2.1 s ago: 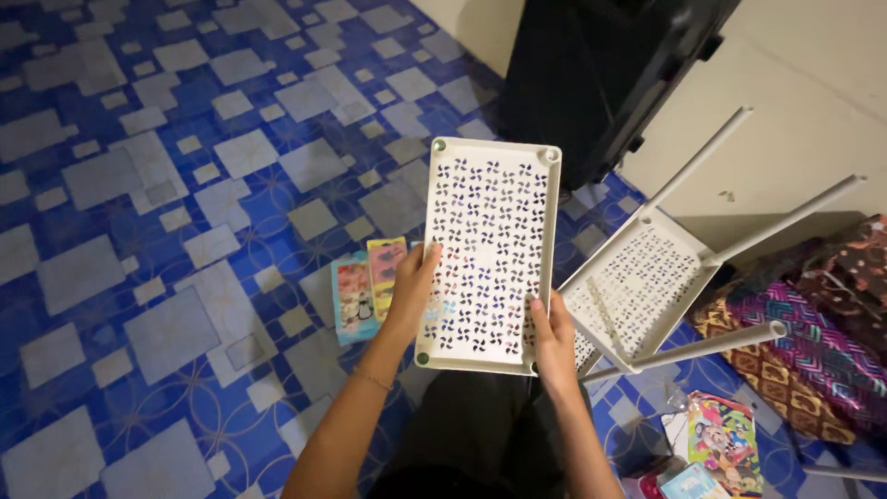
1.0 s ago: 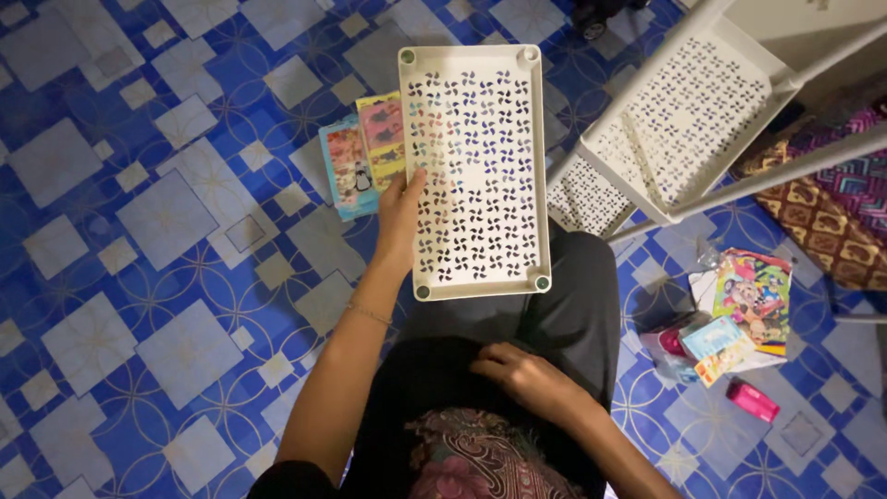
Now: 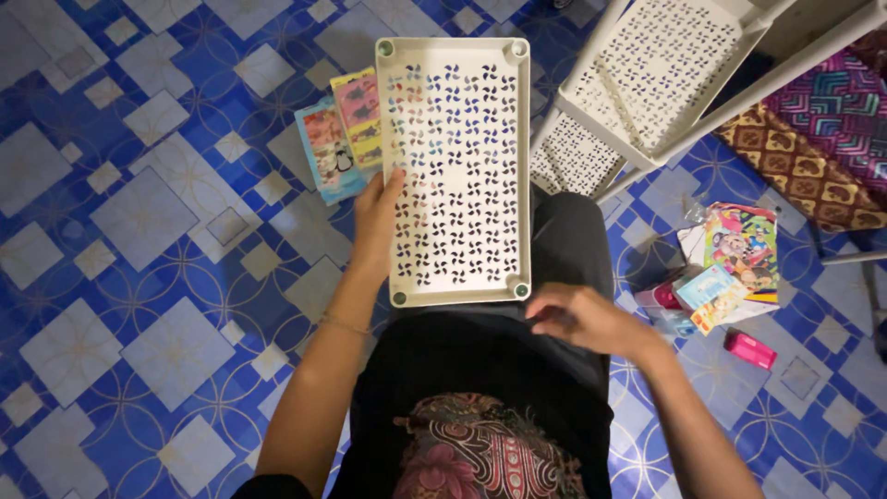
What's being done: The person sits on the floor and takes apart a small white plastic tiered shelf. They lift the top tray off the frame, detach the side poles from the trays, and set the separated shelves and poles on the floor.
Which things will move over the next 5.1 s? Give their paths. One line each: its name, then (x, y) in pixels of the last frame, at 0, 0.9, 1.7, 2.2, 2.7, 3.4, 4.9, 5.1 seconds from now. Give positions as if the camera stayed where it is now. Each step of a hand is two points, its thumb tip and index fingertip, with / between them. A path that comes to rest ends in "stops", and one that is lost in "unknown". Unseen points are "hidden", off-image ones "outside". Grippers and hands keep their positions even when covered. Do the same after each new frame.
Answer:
white perforated plastic tray: (455, 173) (474, 197) (474, 204) (476, 202) (479, 193) (475, 203) (470, 208) (460, 194)
small green round cap: hidden (621, 62) (605, 69) (608, 84) (635, 104) hidden hidden hidden
left hand: (399, 173)/(411, 172) (409, 193)/(418, 184) (407, 196)/(418, 184) (413, 195)/(424, 193) (428, 181)/(429, 184) (428, 188)/(430, 196) (426, 181)/(434, 181) (414, 172)/(424, 170)
right hand: (537, 332)/(530, 316) (628, 84)/(641, 52) (619, 67)/(606, 50) (618, 64)/(598, 54) (479, 51)/(500, 22) (482, 51)/(491, 47) (468, 51)/(452, 36) (475, 51)/outside

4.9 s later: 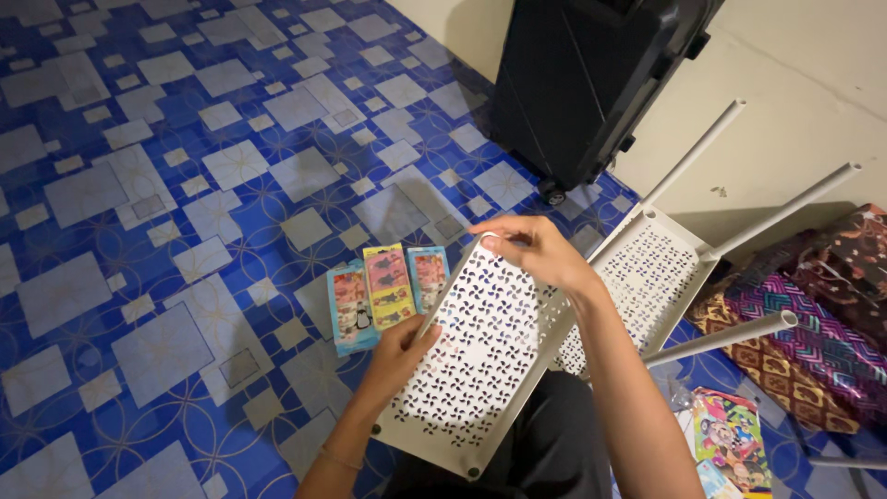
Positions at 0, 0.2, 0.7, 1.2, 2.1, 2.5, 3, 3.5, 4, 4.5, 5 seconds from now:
white perforated plastic tray: (474, 355) (467, 342) (405, 232) (406, 233) (388, 198) (387, 211) (384, 219) (391, 273) (327, 319) (283, 363) (287, 367)
small green round cap: hidden hidden (395, 110) (394, 102) (315, 86) (291, 118) (295, 126) (417, 167) (348, 233) (301, 284) (296, 295)
left hand: (439, 328)/(444, 329) (429, 320)/(436, 318) (362, 261)/(368, 247) (366, 269)/(370, 254) (366, 260)/(358, 244) (390, 273)/(372, 261) (385, 273)/(367, 260) (347, 275)/(359, 270) (295, 367)/(284, 349) (259, 414)/(240, 394) (281, 417)/(258, 395)
right hand: (483, 243)/(471, 231) (489, 246)/(488, 208) (512, 317)/(523, 287) (530, 296)/(534, 297) (469, 321)/(476, 304) (497, 303)/(483, 302) (506, 299)/(490, 288) (478, 308)/(481, 277) (394, 342)/(392, 320) (349, 410)/(348, 367) (355, 412)/(348, 373)

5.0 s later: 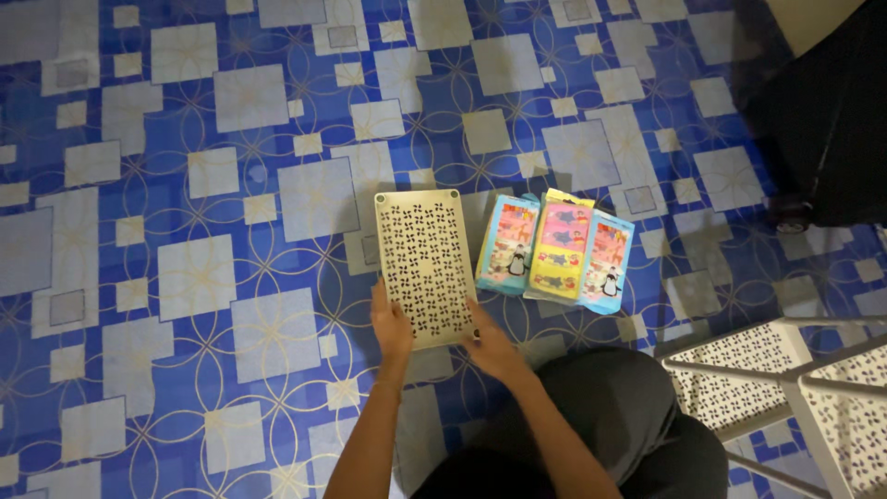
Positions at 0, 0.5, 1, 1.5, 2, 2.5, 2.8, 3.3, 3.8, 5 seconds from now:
white tiered shelf frame: (845, 416) (845, 416) (845, 416) (845, 416) (868, 418) (777, 314) (751, 286) (763, 282) (755, 283) (774, 304)
white plastic pole: (848, 387) (848, 387) (848, 387) (848, 387) (869, 400) (783, 361) (778, 339) (750, 310) (734, 291) (739, 297)
left hand: (395, 304)/(385, 274) (432, 302)/(399, 270) (545, 281)/(525, 235) (815, 406)/(841, 331) (848, 427)/(845, 410) (771, 389)/(768, 374) (776, 364)/(781, 337) (764, 312)/(751, 324) (749, 318)/(700, 329) (751, 316)/(709, 330)
right hand: (462, 337)/(471, 298) (483, 328)/(484, 291) (591, 315)/(627, 282) (810, 493)/outside outside (859, 438)/(844, 431) (845, 398)/(831, 395) (825, 392)/(810, 390) (802, 377)/(771, 394) outside

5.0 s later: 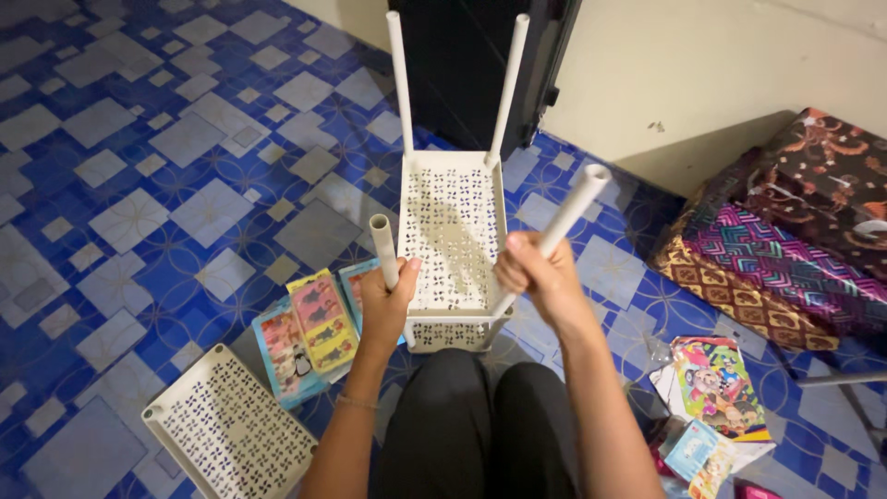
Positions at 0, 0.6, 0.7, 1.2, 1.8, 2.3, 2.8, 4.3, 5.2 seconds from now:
white plastic pole: (549, 241) (501, 270) (480, 286) (226, 294) (237, 386) (243, 387) (261, 372) (245, 416) (245, 416)
white plastic pole: (387, 258) (397, 239) (397, 239) (397, 239) (397, 239) (397, 239) (397, 239) (413, 255) (424, 254)
left hand: (416, 261)/(406, 290) (469, 350)/(433, 305) (459, 363)/(409, 310) (286, 363)/(245, 331) (284, 416)/(245, 405) (292, 411)/(256, 402) (303, 405)/(275, 393) (425, 302)/(421, 284) (424, 296)/(427, 284)
right hand: (512, 237)/(526, 272) (488, 256)/(493, 300) (475, 263)/(472, 305) (294, 358)/(279, 325) (301, 430)/(273, 406) (312, 429)/(294, 398) (315, 423)/(300, 389) (409, 229)/(405, 242) (429, 322)/(433, 292)

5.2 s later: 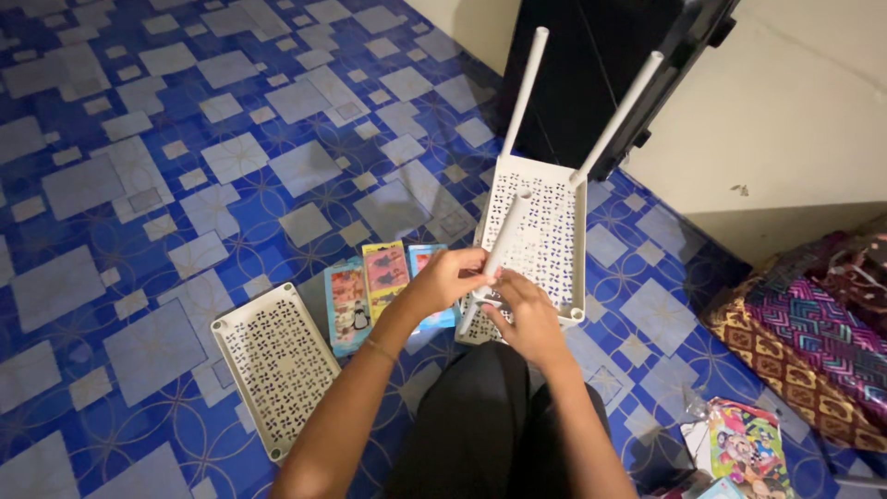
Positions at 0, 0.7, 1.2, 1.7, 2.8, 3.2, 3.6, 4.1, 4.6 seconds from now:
white tiered shelf frame: (534, 236) (534, 236) (532, 237) (528, 236) (522, 234) (519, 234) (521, 236) (512, 235) (512, 235)
white plastic pole: (502, 243) (500, 243) (500, 242) (493, 242) (490, 252) (496, 249) (415, 206) (294, 313) (299, 346)
left hand: (490, 280)/(495, 272) (524, 269)/(526, 233) (514, 234)/(512, 257) (514, 263)/(521, 264) (483, 288)/(499, 276) (483, 283)/(483, 268) (431, 248)/(440, 239) (310, 337)/(315, 335) (316, 377)/(317, 380)
right hand: (486, 307)/(495, 282) (488, 309)/(492, 291) (492, 317)/(493, 294) (485, 312)/(489, 295) (484, 314)/(489, 292) (484, 316)/(488, 293) (483, 314)/(484, 290) (327, 382)/(317, 337) (318, 429)/(302, 381)

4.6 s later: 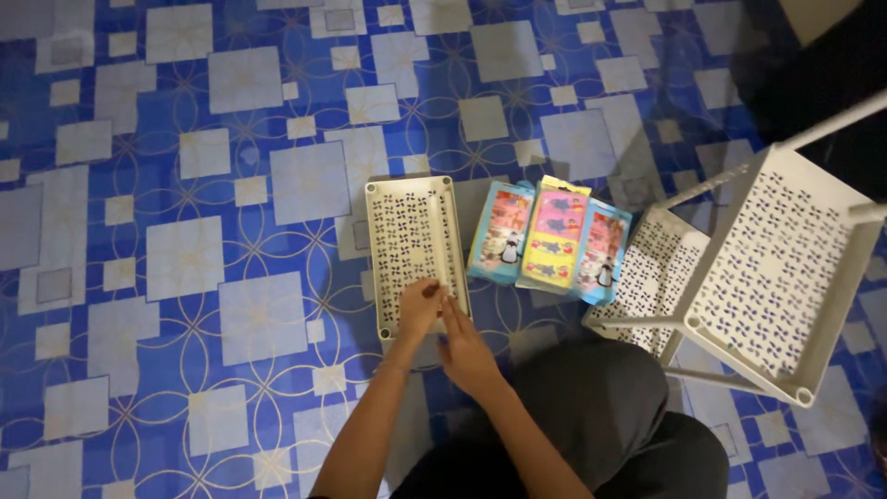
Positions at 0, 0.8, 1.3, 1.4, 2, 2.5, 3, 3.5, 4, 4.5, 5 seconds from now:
white tiered shelf frame: (779, 270) (779, 270) (779, 270) (779, 270) (779, 270) (765, 271) (825, 280) (845, 283) (851, 280) (809, 266) (814, 276)
left hand: (444, 287)/(442, 290) (445, 279)/(435, 282) (441, 275)/(433, 257) (451, 267)/(439, 248) (656, 314)/(634, 277) (689, 292)/(662, 253) (734, 277)/(700, 213) (747, 342)/(763, 331) (710, 237)/(745, 232) (761, 337)/(731, 274) (725, 277)/(738, 236)
right hand: (440, 345)/(446, 297) (447, 343)/(453, 304) (453, 340)/(465, 301) (464, 335)/(477, 298) (811, 355)/(883, 351) (750, 352)/(752, 337) (706, 341)/(723, 329) outside (866, 421)/outside (733, 405)/(824, 398) (839, 433)/outside

